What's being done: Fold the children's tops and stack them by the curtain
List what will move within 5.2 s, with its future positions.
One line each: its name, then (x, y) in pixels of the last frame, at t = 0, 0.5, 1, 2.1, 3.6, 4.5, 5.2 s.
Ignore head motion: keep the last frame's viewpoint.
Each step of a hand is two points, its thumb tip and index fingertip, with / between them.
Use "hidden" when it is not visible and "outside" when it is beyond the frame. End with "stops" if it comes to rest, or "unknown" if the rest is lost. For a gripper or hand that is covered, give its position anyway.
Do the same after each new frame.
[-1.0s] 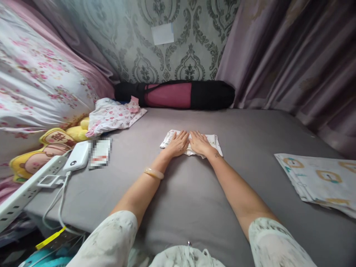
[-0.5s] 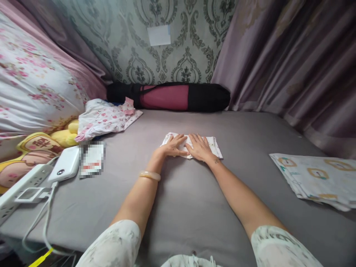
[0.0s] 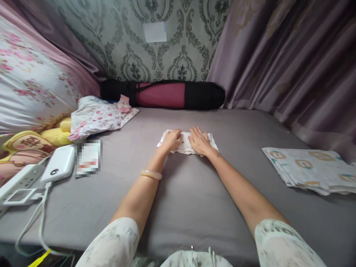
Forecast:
left hand: (182, 137)/(184, 135) (185, 141)/(184, 134) (183, 139)/(179, 132) (173, 133)/(170, 128) (168, 132)/(166, 128) (148, 124)/(155, 125) (148, 125)/(156, 126)
right hand: (189, 137)/(189, 130) (187, 141)/(187, 133) (192, 140)/(194, 133) (198, 137)/(203, 130) (182, 139)/(184, 132) (172, 138)/(175, 132) (164, 137)/(168, 131)

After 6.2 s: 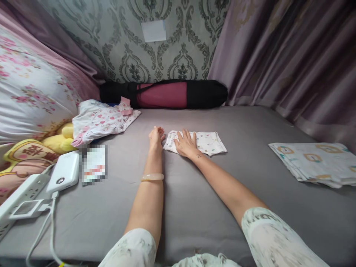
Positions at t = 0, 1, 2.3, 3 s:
left hand: (155, 127)/(161, 127) (159, 126)/(164, 127) (194, 143)/(194, 137) (188, 139)/(186, 133)

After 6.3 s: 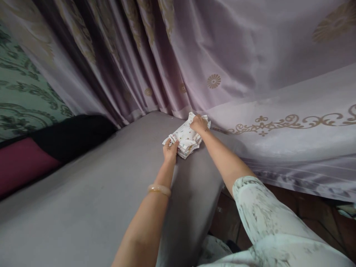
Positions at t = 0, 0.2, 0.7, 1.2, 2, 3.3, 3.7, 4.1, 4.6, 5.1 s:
left hand: (180, 139)/(175, 137) (179, 140)/(175, 138) (179, 141)/(175, 139) (177, 139)/(173, 139) (159, 159)/(157, 158) (126, 180)/(126, 181) unknown
right hand: (194, 123)/(196, 119) (195, 124)/(197, 120) (192, 125)/(195, 117) (179, 128)/(182, 124) (168, 139)/(168, 135) unknown

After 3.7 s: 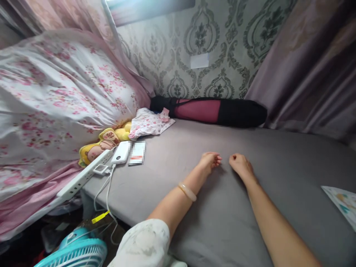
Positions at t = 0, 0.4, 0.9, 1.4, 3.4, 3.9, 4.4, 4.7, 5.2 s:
pink-trimmed heart-print long-sleeve top: (151, 122) (151, 122) (151, 122) (153, 120) (228, 137) (245, 141) (231, 163) (228, 167) (228, 167)
right hand: (232, 158)/(231, 159) (226, 158)/(227, 159) (225, 158)/(226, 159) (226, 158)/(226, 159) (249, 142)/(246, 143) (294, 136)/(292, 124) (256, 149)/(255, 149) (251, 156)/(246, 155) (251, 152)/(245, 150)

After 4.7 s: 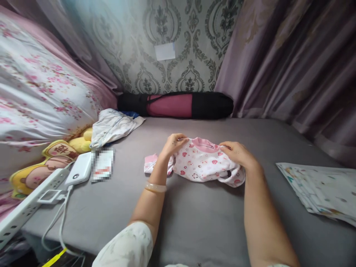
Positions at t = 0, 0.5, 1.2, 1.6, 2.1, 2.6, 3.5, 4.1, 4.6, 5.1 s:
pink-trimmed heart-print long-sleeve top: (201, 162) (202, 163) (204, 164) (203, 164) (205, 142) (194, 134) (200, 128) (199, 135) (194, 179) (191, 180)
left hand: (188, 139)/(189, 141) (186, 141)/(187, 143) (185, 149)/(182, 150) (179, 148)/(178, 150) (163, 108)/(161, 109) (152, 82)/(152, 84) (162, 84)/(163, 86) (149, 79)/(153, 82) (155, 106)/(155, 110) (171, 140)/(173, 140)
right hand: (222, 148)/(218, 147) (221, 143)/(217, 142) (218, 146)/(221, 149) (222, 146)/(228, 156) (242, 118)/(246, 120) (239, 85)/(252, 87) (236, 98)/(244, 99) (265, 85)/(254, 95) (242, 108)/(243, 112) (215, 141)/(215, 142)

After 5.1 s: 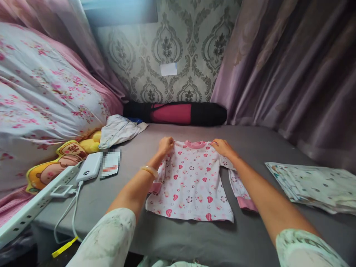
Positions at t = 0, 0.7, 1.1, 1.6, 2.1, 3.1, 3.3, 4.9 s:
pink-trimmed heart-print long-sleeve top: (191, 179) (191, 170) (190, 168) (190, 168) (190, 168) (185, 161) (186, 161) hidden
left hand: (173, 142)/(174, 143) (173, 138)/(174, 138) (174, 138)/(174, 138) (184, 138)/(183, 139) (183, 138)/(182, 137) (211, 149)/(212, 147) (212, 149)/(213, 147) (213, 150)/(215, 145)
right hand: (212, 144)/(212, 145) (208, 140)/(208, 142) (208, 140)/(208, 141) (199, 138)/(198, 138) (199, 139)/(199, 135) (234, 175)/(237, 175) (240, 165)/(241, 165) unknown

